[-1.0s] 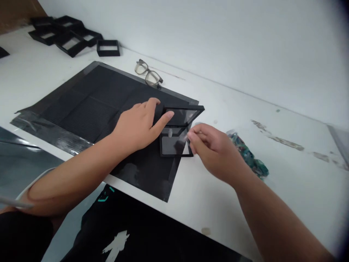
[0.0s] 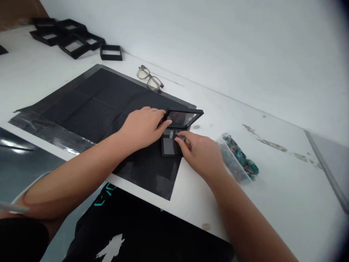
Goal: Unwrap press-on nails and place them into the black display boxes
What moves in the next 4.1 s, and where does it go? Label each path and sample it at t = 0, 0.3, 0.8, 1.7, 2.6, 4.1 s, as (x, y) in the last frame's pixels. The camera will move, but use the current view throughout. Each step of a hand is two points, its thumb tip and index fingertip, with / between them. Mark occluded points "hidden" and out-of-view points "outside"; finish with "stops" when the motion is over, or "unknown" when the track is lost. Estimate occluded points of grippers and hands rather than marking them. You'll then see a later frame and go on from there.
clear plastic tub of press-on nails: (238, 157) (238, 157) (237, 158) (232, 172) (224, 176) (229, 176)
left hand: (168, 121)/(162, 121) (175, 118)/(163, 109) (208, 185)/(244, 164) (222, 188)/(220, 178) (216, 189)/(207, 178) (225, 195)/(208, 178)
right hand: (178, 138)/(177, 137) (199, 137)/(194, 141) (244, 158)/(241, 147) (239, 172)/(230, 169) (237, 191)/(228, 190) (231, 179)/(229, 184)

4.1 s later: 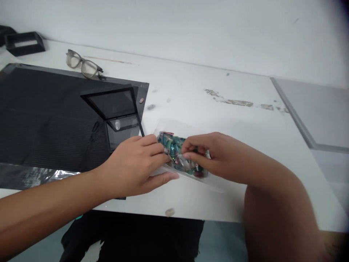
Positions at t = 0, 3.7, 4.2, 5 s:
clear plastic tub of press-on nails: (182, 154) (206, 126) stops
pale press-on nail with silver decoration: hidden (184, 221) (174, 176) (132, 130)
right hand: (188, 156)/(189, 161) (180, 249)/(153, 227) (162, 185)/(150, 172) (124, 132)/(127, 123)

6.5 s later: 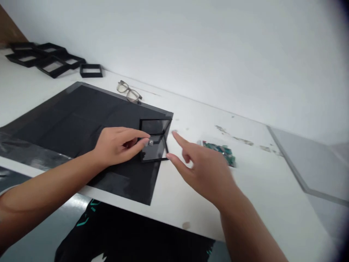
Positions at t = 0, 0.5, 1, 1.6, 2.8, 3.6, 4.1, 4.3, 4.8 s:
clear plastic tub of press-on nails: (219, 154) (211, 157) (194, 165) (193, 166) (199, 173) (197, 184) stops
left hand: (147, 141)/(149, 137) (216, 183)/(220, 171) (205, 197)/(182, 181) (198, 184)/(184, 181) (197, 191)/(186, 180) (187, 173)/(181, 172) (179, 169)/(180, 171) (176, 167)/(178, 171) (186, 170)/(185, 173)
right hand: (176, 152)/(176, 133) (237, 153)/(233, 149) (220, 160)/(218, 166) (202, 163)/(194, 160) (205, 170)/(197, 164) (201, 171)/(195, 166) (199, 172)/(193, 167) stops

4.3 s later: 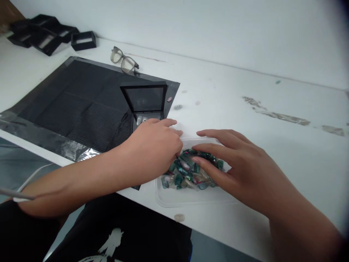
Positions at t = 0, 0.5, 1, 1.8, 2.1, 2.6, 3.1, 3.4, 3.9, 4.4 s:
pale press-on nail with silver decoration: hidden hidden hidden hidden hidden hidden hidden (210, 157) (262, 159) (213, 192)
left hand: (172, 151)/(175, 155) (181, 154)/(181, 158) (191, 162)/(171, 156) (168, 160)/(173, 162) (173, 163)/(175, 165) (176, 165)/(178, 168) (179, 168)/(179, 170) (182, 172)/(184, 165) (187, 168)/(186, 158) (216, 196)/(211, 185)
right hand: (201, 158)/(194, 152) (201, 160)/(195, 152) (200, 160)/(198, 157) (198, 167)/(198, 170) (196, 167)/(184, 161) (196, 165)/(187, 161) (204, 158)/(198, 160) (216, 154)/(211, 154) (267, 155)/(262, 155) (213, 188)/(223, 195)

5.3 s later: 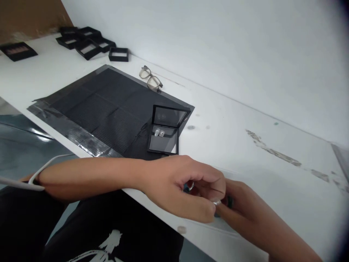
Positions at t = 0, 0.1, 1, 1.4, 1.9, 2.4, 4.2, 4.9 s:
clear plastic tub of press-on nails: (219, 199) (226, 200) (198, 170) stops
pale press-on nail with silver decoration: (216, 203) (216, 205) (168, 155) (167, 143) (174, 141) (168, 137) (168, 133) (168, 133)
left hand: (216, 215)/(206, 203) (214, 216)/(207, 204) (178, 151)/(165, 156) (167, 138)/(164, 144) (161, 116)/(153, 133) (153, 148)/(134, 146) (146, 231)/(187, 223) (154, 215)/(174, 202)
right hand: (201, 196)/(212, 205) (208, 186)/(218, 195) (171, 172)/(175, 160) (164, 150)/(160, 137) (172, 145)/(171, 132) (167, 139)/(169, 136) (229, 164)/(235, 162) (200, 167)/(198, 168)

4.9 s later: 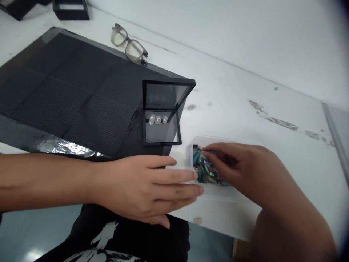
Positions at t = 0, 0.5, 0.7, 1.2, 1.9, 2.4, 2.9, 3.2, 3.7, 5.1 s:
magenta and teal press-on nail: hidden hidden hidden (226, 144) (239, 143) hidden hidden hidden hidden hidden
left hand: (169, 223)/(188, 201) (171, 215)/(180, 198) (171, 213)/(180, 198) (171, 211)/(180, 197) (170, 208)/(179, 196) (170, 206)/(180, 194) (168, 204)/(178, 195) (169, 205)/(178, 195) (168, 206)/(175, 195) (167, 202)/(179, 195)
right hand: (208, 153)/(204, 153) (205, 156)/(198, 150) (204, 155)/(200, 155) (226, 153)/(227, 151) (230, 154)/(239, 157) (204, 153)/(191, 145) (207, 153)/(203, 150) (202, 150)/(198, 148) (209, 148)/(200, 149) (212, 152)/(203, 152)

